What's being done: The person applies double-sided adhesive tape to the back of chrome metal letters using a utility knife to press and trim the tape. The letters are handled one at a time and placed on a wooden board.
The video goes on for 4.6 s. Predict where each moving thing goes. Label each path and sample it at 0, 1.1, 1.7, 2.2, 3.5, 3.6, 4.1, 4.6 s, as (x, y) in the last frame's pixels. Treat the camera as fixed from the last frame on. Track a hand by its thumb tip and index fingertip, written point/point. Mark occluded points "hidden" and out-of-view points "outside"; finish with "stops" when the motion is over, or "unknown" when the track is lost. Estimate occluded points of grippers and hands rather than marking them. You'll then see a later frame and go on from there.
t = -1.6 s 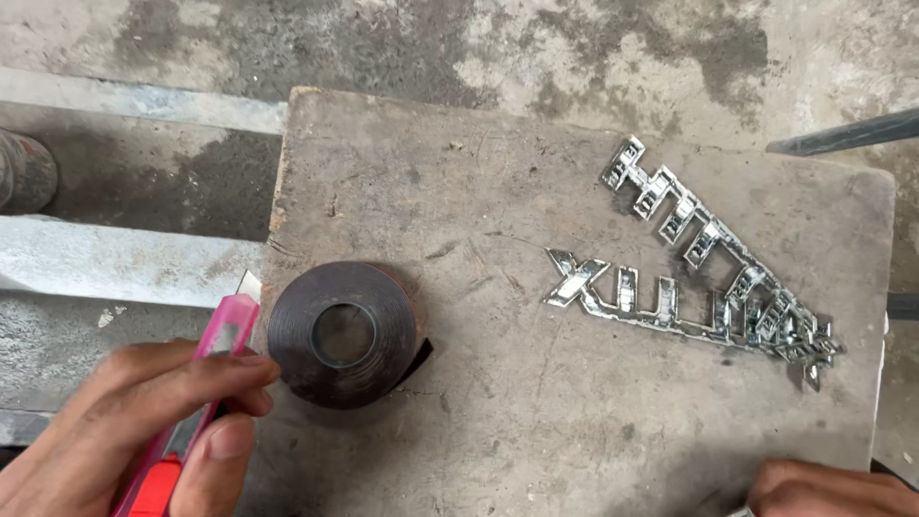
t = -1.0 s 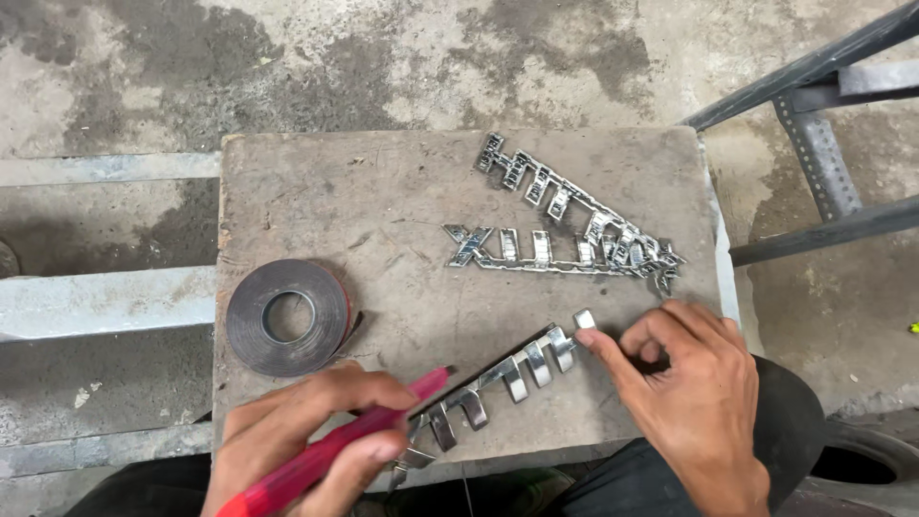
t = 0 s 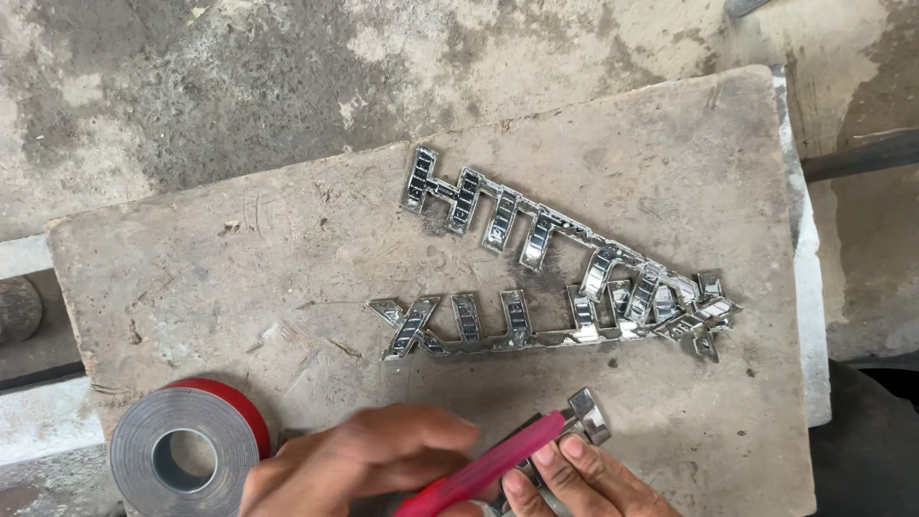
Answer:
pink and red utility knife: (467, 483) (429, 477) (436, 490) (523, 430) (516, 456) (516, 457) (513, 457) (412, 503)
chrome letter emblem with tape backing: (520, 467) (514, 475) (576, 448) (579, 449) (554, 443) (554, 444) (552, 442) (508, 483)
left hand: (503, 449)/(502, 422) (510, 457)/(498, 428) (514, 469)/(506, 431) (526, 476)/(512, 444) (507, 502)/(507, 473) (505, 505)/(505, 476) (496, 509)/(500, 477) (477, 508)/(484, 464)
right hand: (537, 498)/(516, 473) (522, 489)/(543, 458) (568, 493)/(557, 470) (574, 492)/(565, 471) (547, 497)/(552, 470) (546, 499)/(551, 469) (545, 491)/(548, 474) (534, 505)/(525, 467)

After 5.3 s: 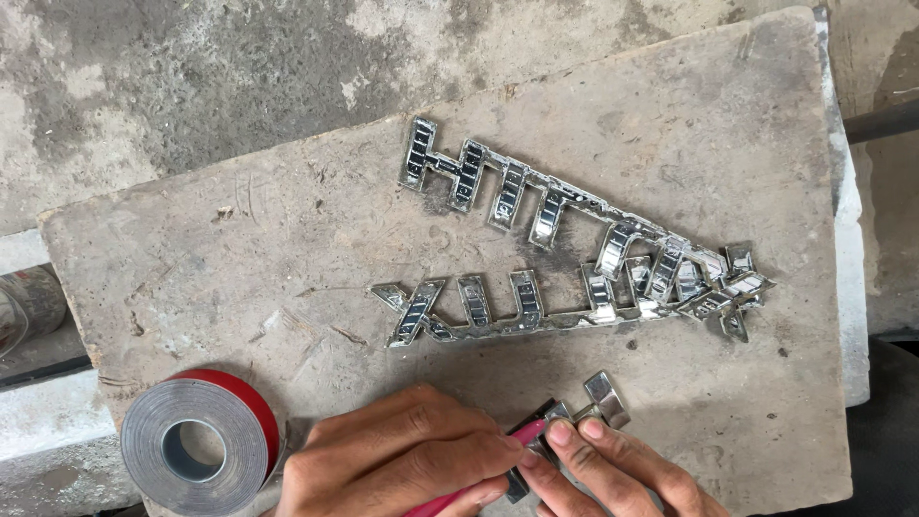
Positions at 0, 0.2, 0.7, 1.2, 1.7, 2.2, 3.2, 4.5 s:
pink and red utility knife: (438, 504) (443, 506) (525, 438) (524, 440) (523, 441) (519, 441) (416, 389) (429, 411)
chrome letter emblem with tape backing: (515, 468) (517, 469) (546, 421) (549, 418) (545, 418) (543, 420) (497, 453) (495, 461)
left hand: (521, 481)/(506, 449) (525, 477)/(508, 449) (525, 475)/(517, 447) (517, 490)/(512, 451) (519, 483)/(506, 457) (511, 487)/(506, 455) (494, 431)/(499, 427) (503, 435)/(499, 420)

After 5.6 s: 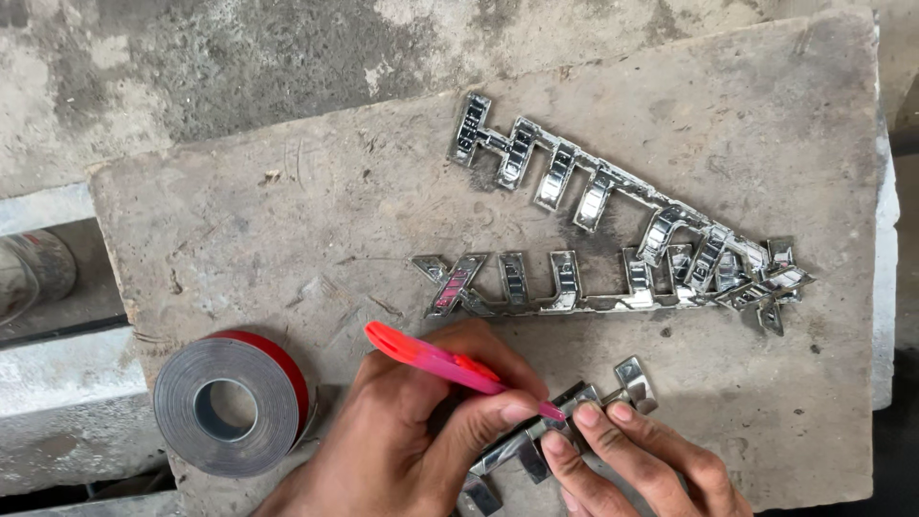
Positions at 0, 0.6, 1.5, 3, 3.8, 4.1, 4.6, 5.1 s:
pink and red utility knife: (454, 368) (467, 384) (458, 379) (456, 480) (533, 437) (532, 442) (518, 447) (515, 449)
chrome letter emblem with tape backing: (523, 438) (524, 440) (521, 439) (531, 448) (537, 456) (538, 457) (532, 453) (531, 453)
left hand: (522, 410)/(515, 406) (537, 411)/(526, 399) (529, 411)/(521, 399) (525, 427)/(485, 453) (529, 461)/(484, 474) (527, 486)/(470, 488) (513, 472)/(448, 490) (508, 473)/(448, 493)
right hand: (565, 461)/(557, 438) (558, 476)/(552, 440) (556, 469)/(550, 439) (555, 481)/(552, 440) (557, 482)/(554, 446) (560, 475)/(559, 448) stops

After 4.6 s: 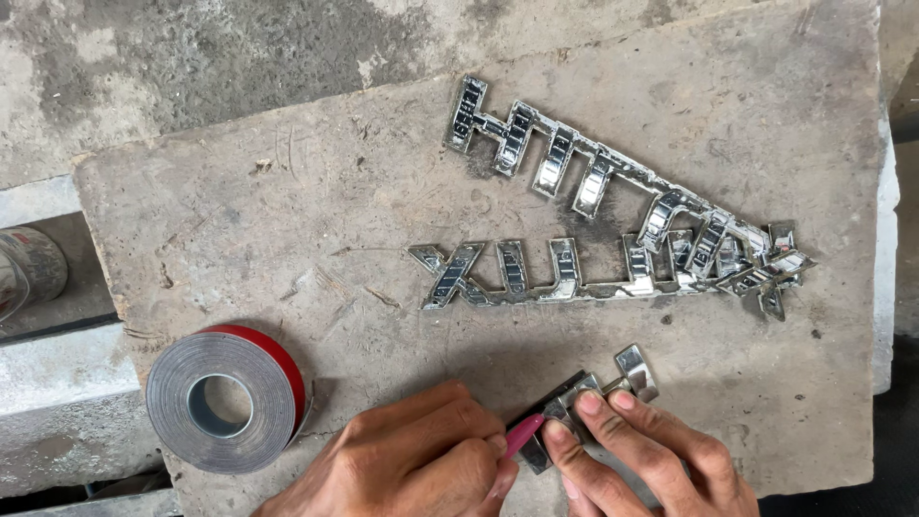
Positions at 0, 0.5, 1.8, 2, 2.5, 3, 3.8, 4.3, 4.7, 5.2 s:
pink and red utility knife: (518, 437) (515, 439) (410, 460) (416, 459) (422, 454) (415, 435) (427, 469) (452, 508) (452, 516) (416, 466)
chrome letter emblem with tape backing: (531, 444) (531, 444) (515, 441) (516, 441) (517, 442) (516, 437) (521, 436) (529, 441) (530, 441) (529, 424)
left hand: (513, 462)/(448, 481) (508, 463)/(448, 484) (487, 455)/(485, 432) (491, 450)/(490, 430) (497, 448)/(495, 431) (497, 442)/(486, 424) (506, 448)/(485, 443) (510, 462)/(478, 469) (493, 484)/(472, 485) (501, 441)/(492, 435)
right hand: (559, 467)/(557, 438) (560, 463)/(557, 434) (551, 472)/(544, 434) (550, 472)/(545, 434) (550, 475)/(544, 433) (553, 478)/(549, 432) (556, 480)/(551, 435) (556, 477)/(557, 438) (561, 477)/(555, 434) (554, 481)/(537, 438)

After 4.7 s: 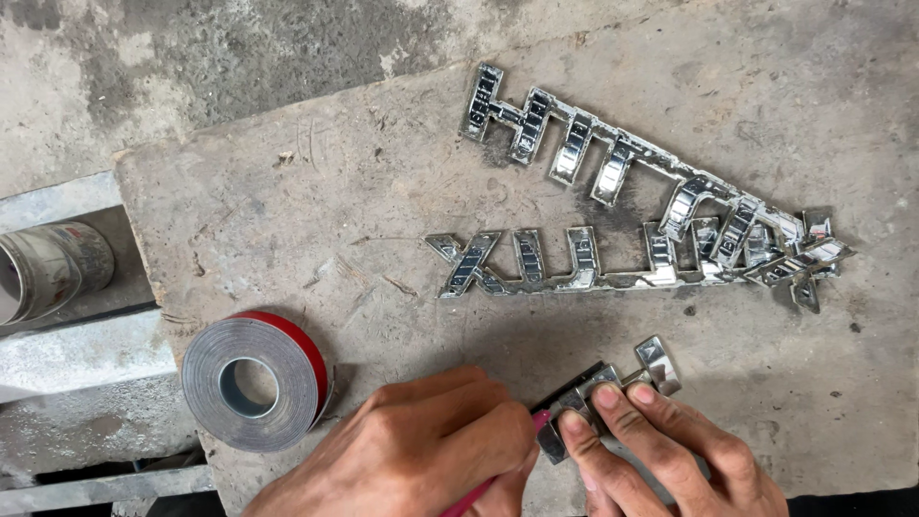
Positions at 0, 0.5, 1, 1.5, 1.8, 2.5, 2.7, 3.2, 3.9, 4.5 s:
pink and red utility knife: (468, 501) (433, 451) (432, 396) (437, 355) (440, 354) (449, 353) (455, 351) (457, 344) (437, 450) (446, 459)
chrome letter emblem with tape backing: (550, 432) (548, 415) (541, 415) (534, 414) (534, 414) (530, 415) (533, 415) (532, 412) (563, 411) (570, 412)
left hand: (510, 471)/(489, 471) (517, 429)/(508, 423) (516, 439)/(510, 415) (510, 405)/(495, 407) (512, 399)/(495, 396) (508, 399)/(498, 391) (514, 400)/(503, 380) (512, 393)/(505, 381) (522, 432)/(505, 422) (524, 434)/(503, 437)
right hand: (581, 469)/(575, 425) (573, 472)/(556, 429) (581, 481)/(555, 435) (576, 500)/(551, 434) (576, 505)/(551, 434) (570, 502)/(546, 440) (574, 506)/(551, 438) (566, 486)/(547, 437) (596, 460)/(571, 425) (602, 471)/(582, 428)

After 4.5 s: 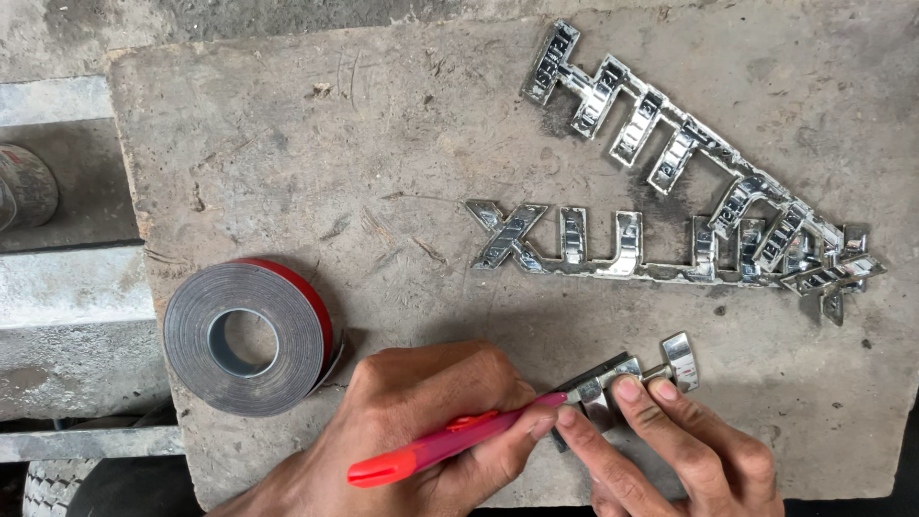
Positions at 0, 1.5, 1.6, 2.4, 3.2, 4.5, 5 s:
pink and red utility knife: (457, 438) (429, 505) (426, 507) (440, 498) (466, 492) (469, 466) (435, 492)
chrome letter emblem with tape backing: (564, 404) (555, 404) (556, 403) (552, 402) (553, 405) (549, 407) (577, 372)
left hand: (543, 419)/(517, 421) (480, 469)/(450, 476) (480, 467)/(448, 477) (506, 458)/(486, 463) (529, 448)/(507, 454) (483, 476)/(438, 492) (478, 468)/(478, 451)
right hand: (591, 463)/(574, 420) (608, 452)/(581, 416) (611, 451)/(582, 415) (577, 448)/(557, 419) (569, 453)/(551, 432) (577, 451)/(553, 425) (606, 403)/(569, 382)

